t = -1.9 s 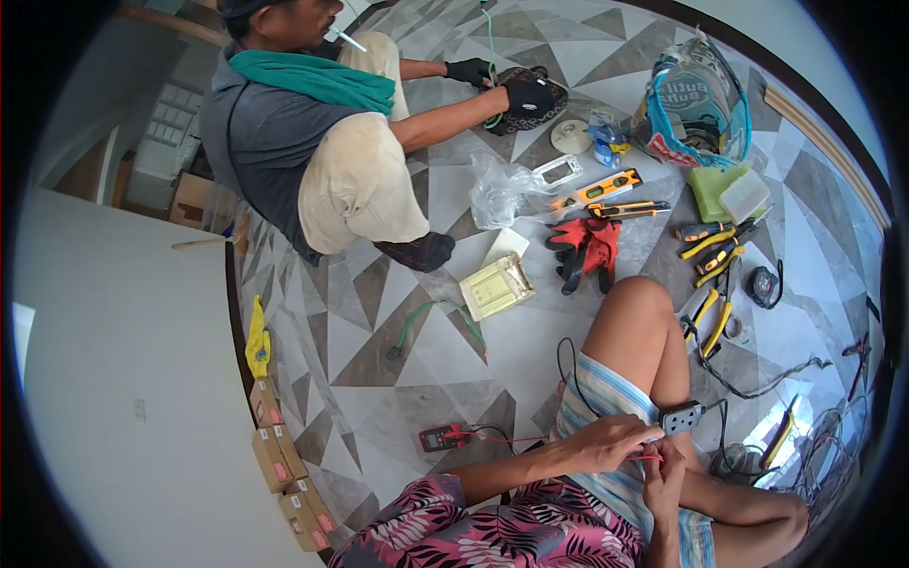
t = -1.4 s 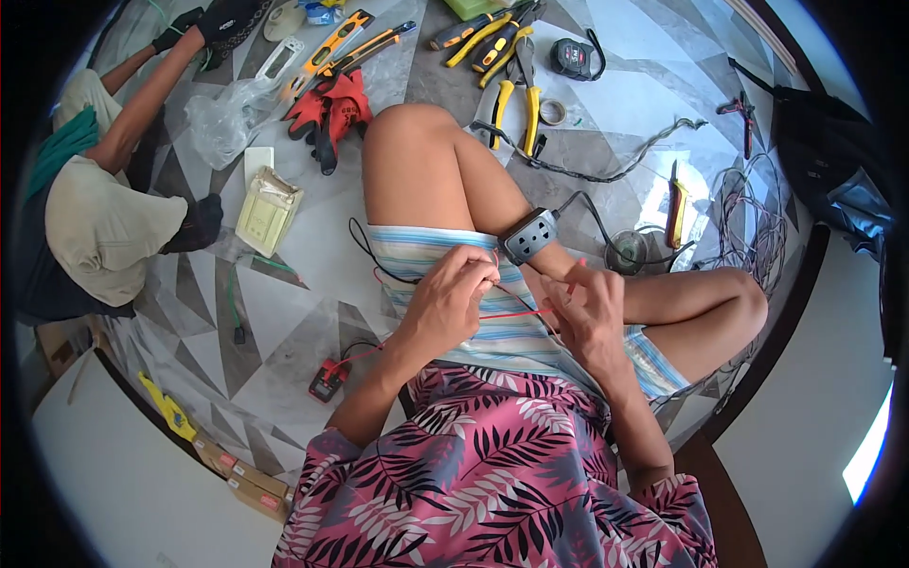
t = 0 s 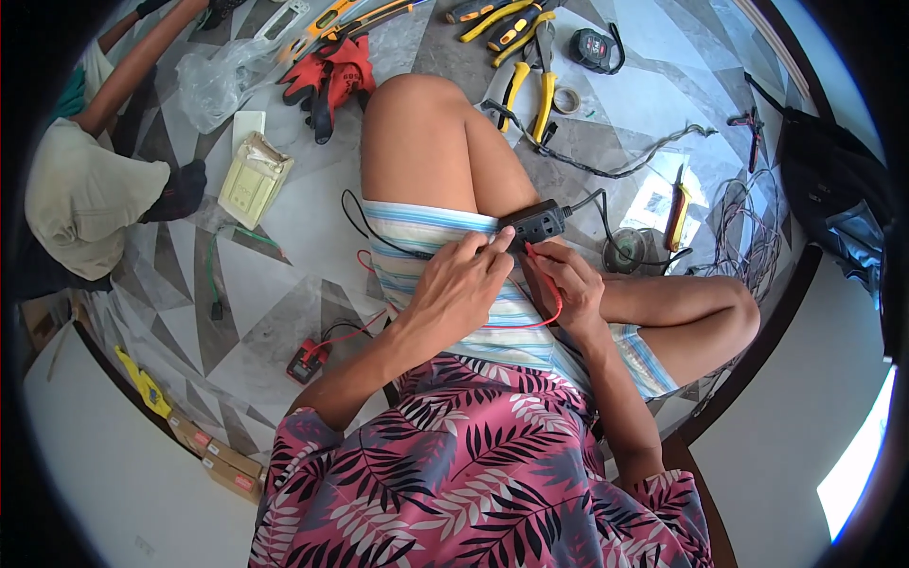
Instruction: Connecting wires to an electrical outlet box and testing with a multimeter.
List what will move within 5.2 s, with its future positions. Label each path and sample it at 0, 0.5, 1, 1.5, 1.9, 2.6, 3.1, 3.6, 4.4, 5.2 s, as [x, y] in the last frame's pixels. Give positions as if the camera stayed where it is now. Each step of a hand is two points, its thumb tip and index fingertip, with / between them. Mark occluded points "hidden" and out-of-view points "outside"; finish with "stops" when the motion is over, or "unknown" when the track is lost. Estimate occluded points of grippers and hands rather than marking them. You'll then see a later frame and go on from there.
black electrical outlet box: [533, 226] [539, 220] [536, 219] [534, 221] [531, 226] [551, 236] [709, 234] [600, 208] [527, 212] [527, 212]
red multimeter probe: [540, 264] [556, 265] [553, 270] [547, 265] [537, 299] [535, 310] [535, 310] [535, 310] [534, 307] [507, 313]
black multimeter probe: [494, 241] hidden hidden hidden hidden hidden hidden hidden [447, 266] [452, 260]
left hand: [492, 278]/[492, 267] [527, 271]/[520, 249] [525, 270]/[519, 247] [522, 268]/[517, 246] [475, 267]/[479, 254] [551, 252]/[565, 215] [510, 90]/[577, 83] [540, 125]/[598, 108] [457, 261]/[460, 236] [466, 264]/[467, 246]
right hand: [533, 266]/[540, 259] [548, 254]/[549, 244] [542, 259]/[543, 244] [542, 257]/[542, 243] [529, 286]/[536, 277] [582, 258]/[601, 209] [624, 234]/[661, 189] [577, 239]/[618, 191] [551, 293]/[551, 279] [542, 308]/[539, 292]

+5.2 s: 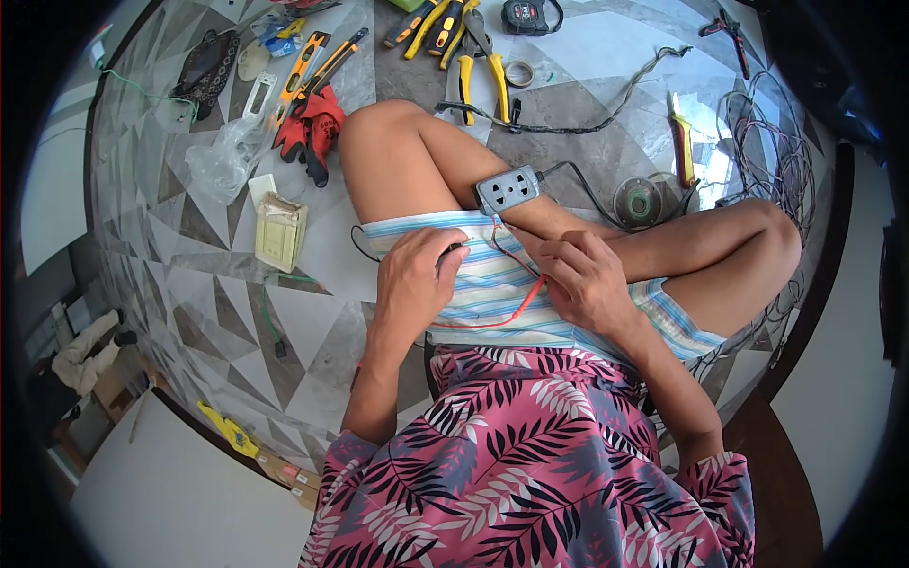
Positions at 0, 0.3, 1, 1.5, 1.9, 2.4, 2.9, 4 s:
black multimeter probe: [449, 254] [457, 246] [466, 247] [473, 249] [488, 246] [512, 218] stops
thin dark wire with stripped ends: [504, 248] [502, 252] [509, 252] [505, 257] [514, 239] [513, 228] stops
left hand: [463, 255]/[459, 238] [472, 246]/[463, 235] [478, 249]/[475, 239] [486, 251]/[479, 239] [504, 251]/[491, 238] [345, 391]/[333, 386] [381, 374]/[371, 377] [382, 369]/[371, 377]
right hand: [559, 281]/[547, 265] [546, 291]/[531, 274] [508, 240]/[504, 234] [507, 240]/[502, 234] [529, 232]/[520, 223] [529, 214]/[524, 206] stops

